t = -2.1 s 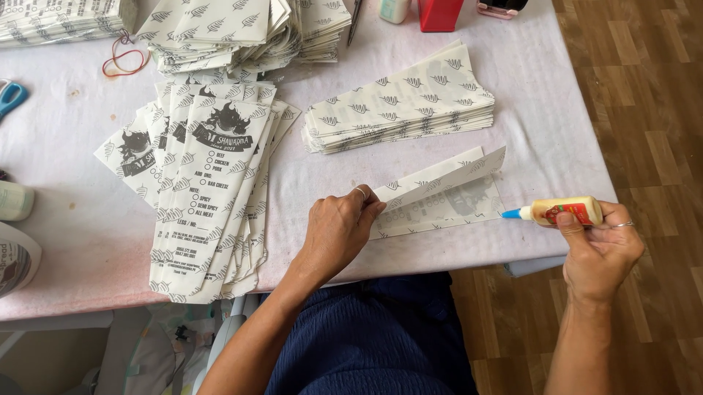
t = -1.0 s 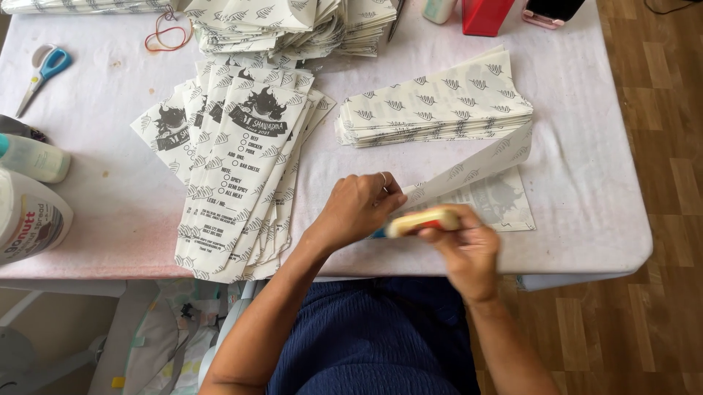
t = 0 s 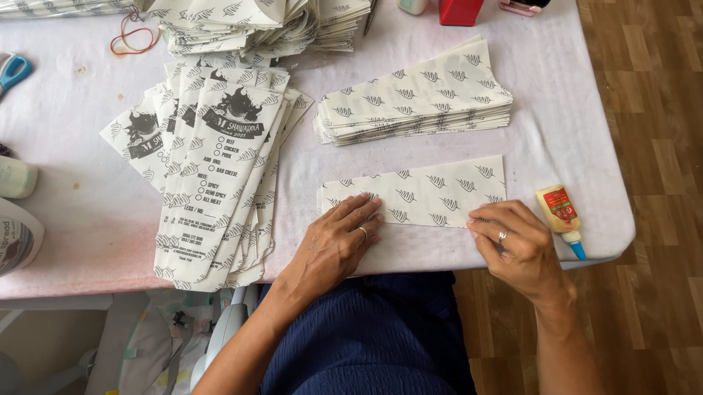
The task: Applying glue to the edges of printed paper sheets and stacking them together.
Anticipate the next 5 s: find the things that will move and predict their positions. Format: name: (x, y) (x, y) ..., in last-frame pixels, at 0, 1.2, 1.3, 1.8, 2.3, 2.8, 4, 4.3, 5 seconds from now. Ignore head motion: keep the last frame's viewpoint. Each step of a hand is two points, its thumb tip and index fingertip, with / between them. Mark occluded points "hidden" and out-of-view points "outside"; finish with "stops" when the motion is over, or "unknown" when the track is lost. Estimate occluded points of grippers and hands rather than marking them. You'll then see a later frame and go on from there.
glue bottle with blue tip: (560, 214) (560, 214) (560, 214) (560, 214) (560, 214) (558, 218) (486, 207) (555, 208) (470, 206)
printed paper wrapper: (417, 195) (407, 201) (405, 201) (412, 254) (208, 169) (218, 182) stops
printed paper wrapper: (417, 97) (417, 97) (417, 97) (413, 94) (420, 186) (428, 186) (438, 182) stops
left hand: (377, 232)/(382, 221) (383, 249)/(316, 181) (382, 245)/(306, 181) (393, 275)/(421, 245) (204, 179)/(173, 158) (383, 218)/(386, 190) (372, 191)/(370, 192) (372, 186)/(368, 187) (368, 182)/(367, 181)
right hand: (478, 226)/(468, 228) (440, 239)/(465, 163) (444, 256)/(470, 156) (448, 132)/(426, 87) (477, 214)/(440, 199) (548, 210)/(557, 201) (476, 207)/(497, 196) (554, 206)/(578, 202) (465, 206)/(485, 196)

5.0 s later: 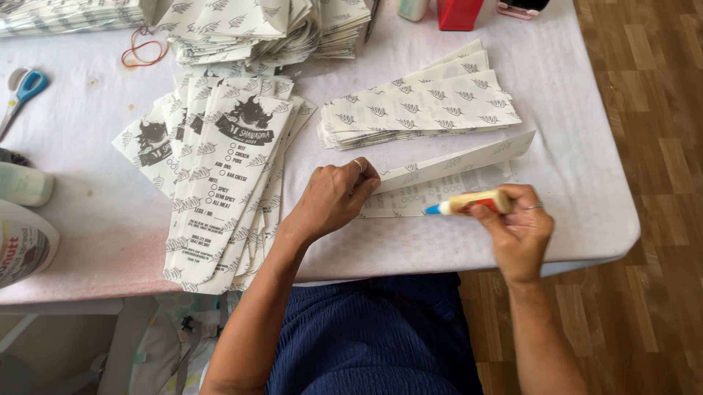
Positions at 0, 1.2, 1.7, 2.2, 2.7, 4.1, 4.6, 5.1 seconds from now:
glue bottle with blue tip: (472, 203) (570, 204) (570, 204) (570, 204) (570, 204) (480, 213) (577, 224) (428, 216)
printed paper wrapper: (442, 179) (434, 187) (431, 188) (426, 241) (227, 185) (236, 185) stops
printed paper wrapper: (424, 108) (424, 108) (424, 108) (420, 103) (429, 196) (444, 192) (447, 190) (443, 183)
left hand: (372, 182)/(371, 182) (390, 240)/(397, 209) (365, 225)/(344, 194) (403, 271)/(416, 247) (204, 192)/(189, 185) (377, 192)/(376, 191) (375, 187)/(368, 190) (368, 179)/(369, 182)
right hand: (468, 204)/(487, 194) (474, 212)/(481, 186) (496, 240)/(530, 200) (445, 132)/(437, 95) (462, 220)/(429, 199) (471, 214)/(490, 202) (572, 220)/(597, 220) (425, 219)/(441, 209)

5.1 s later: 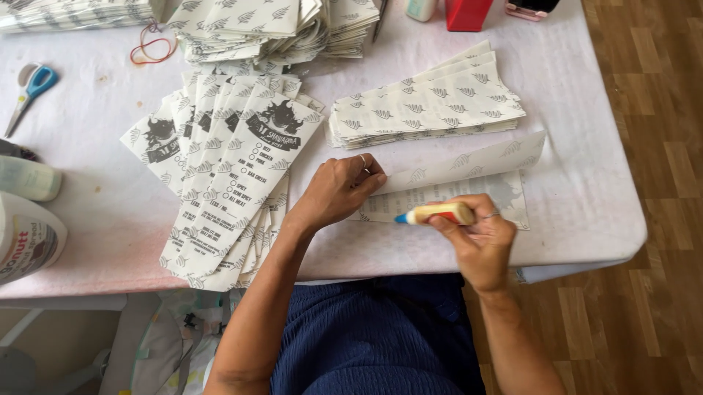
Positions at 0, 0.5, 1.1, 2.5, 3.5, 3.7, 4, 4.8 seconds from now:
glue bottle with blue tip: (437, 214) (483, 205) (586, 208) (586, 208) (586, 208) (577, 209) (611, 210) (501, 215)
printed paper wrapper: (453, 181) (438, 190) (437, 193) (450, 238) (226, 172) stops
printed paper wrapper: (431, 105) (431, 105) (431, 105) (431, 105) (440, 191) (442, 192) (440, 189) (454, 188)
left hand: (378, 176)/(378, 179) (384, 185)/(381, 187) (399, 211)/(407, 194) (409, 276)/(414, 249) (340, 199)/(350, 182) (396, 223)/(402, 207) (382, 212)/(393, 203) (388, 194)/(384, 196)
right hand: (434, 217)/(450, 208) (486, 204)/(511, 181) (470, 225)/(479, 196) (480, 143)/(493, 122) (586, 202)/(598, 183) (578, 209)/(601, 189) (604, 205)/(612, 201) (492, 216)/(508, 207)

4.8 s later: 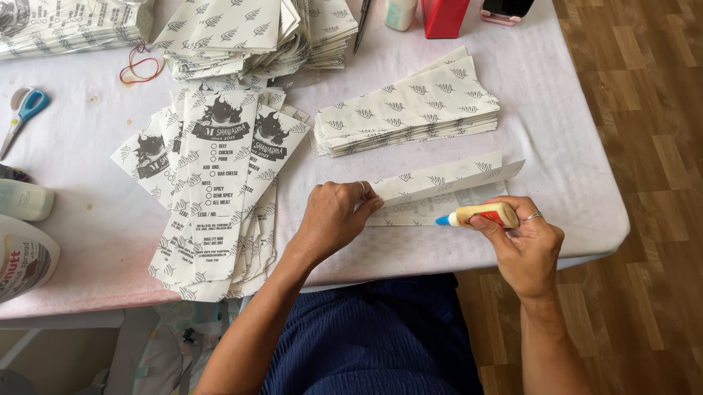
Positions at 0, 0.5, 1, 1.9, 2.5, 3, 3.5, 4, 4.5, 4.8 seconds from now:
glue bottle with blue tip: (480, 216) (565, 220) (451, 218) (558, 212) stops
printed paper wrapper: (439, 191) (439, 194) (440, 186) (425, 199) (419, 196) (419, 197) (422, 192) stops
left hand: (374, 200)/(371, 202) (379, 201)/(370, 206) (371, 192)/(369, 196) (371, 221)/(380, 219) (354, 225)/(365, 218) (353, 225)/(366, 218) (348, 219)/(360, 210) (358, 223)/(365, 207) (401, 216)/(392, 214) (419, 199)/(423, 182)
right hand: (475, 217)/(490, 207) (561, 214)/(579, 213) (442, 217)/(455, 207) (561, 199)/(566, 178) (471, 220)/(468, 217) (471, 218)/(470, 218) (474, 217)/(469, 216) (465, 231)/(460, 212) (435, 212)/(458, 220) (433, 217)/(438, 173)

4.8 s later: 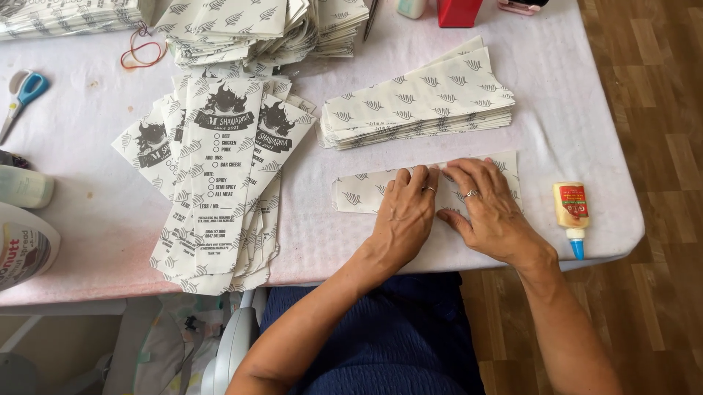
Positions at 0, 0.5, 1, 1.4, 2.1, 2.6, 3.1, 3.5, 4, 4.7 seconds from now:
glue bottle with blue tip: (571, 212) (571, 212) (571, 212) (571, 212) (571, 212) (571, 212) (575, 209) (578, 207) (485, 207) (572, 204)
printed paper wrapper: (428, 185) (425, 188) (430, 191) (428, 189) (433, 205) (271, 184) (230, 177) stops
printed paper wrapper: (420, 98) (420, 98) (420, 98) (420, 98) (420, 98) (411, 103) (428, 192) (432, 191) (438, 190) (443, 191)
left hand: (425, 196)/(430, 178) (350, 203)/(345, 180) (339, 213)/(336, 188) (343, 211)/(337, 180) (421, 284)/(435, 213) (250, 183)/(231, 160) (370, 215)/(366, 201) (381, 224)/(385, 210) (374, 200)/(368, 196) (369, 193)/(363, 196)
right hand: (439, 214)/(446, 169) (445, 212)/(483, 152) (401, 248)/(432, 167) (428, 240)/(477, 164) (489, 195)/(507, 156) (452, 125)/(424, 101) (550, 194)/(537, 167) (567, 202)/(576, 197) (480, 214)/(491, 200) (566, 201)/(583, 199)

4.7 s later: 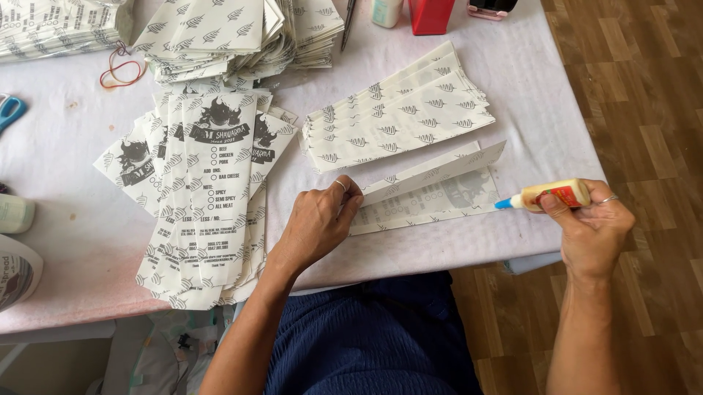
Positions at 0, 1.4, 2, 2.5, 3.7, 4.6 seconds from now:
printed paper wrapper: (426, 192) (408, 196) (406, 195) (405, 195) (406, 197) (413, 199)
left hand: (355, 198)/(349, 201) (367, 229)/(368, 229) (368, 229)/(371, 228) (358, 234)/(363, 234) (392, 215)/(384, 213) (339, 232)/(320, 209)
right hand: (544, 195)/(561, 192) (485, 209)/(477, 206) (462, 210)/(457, 214) (463, 208)/(456, 213) (417, 219)/(422, 161) (375, 282)/(381, 185)

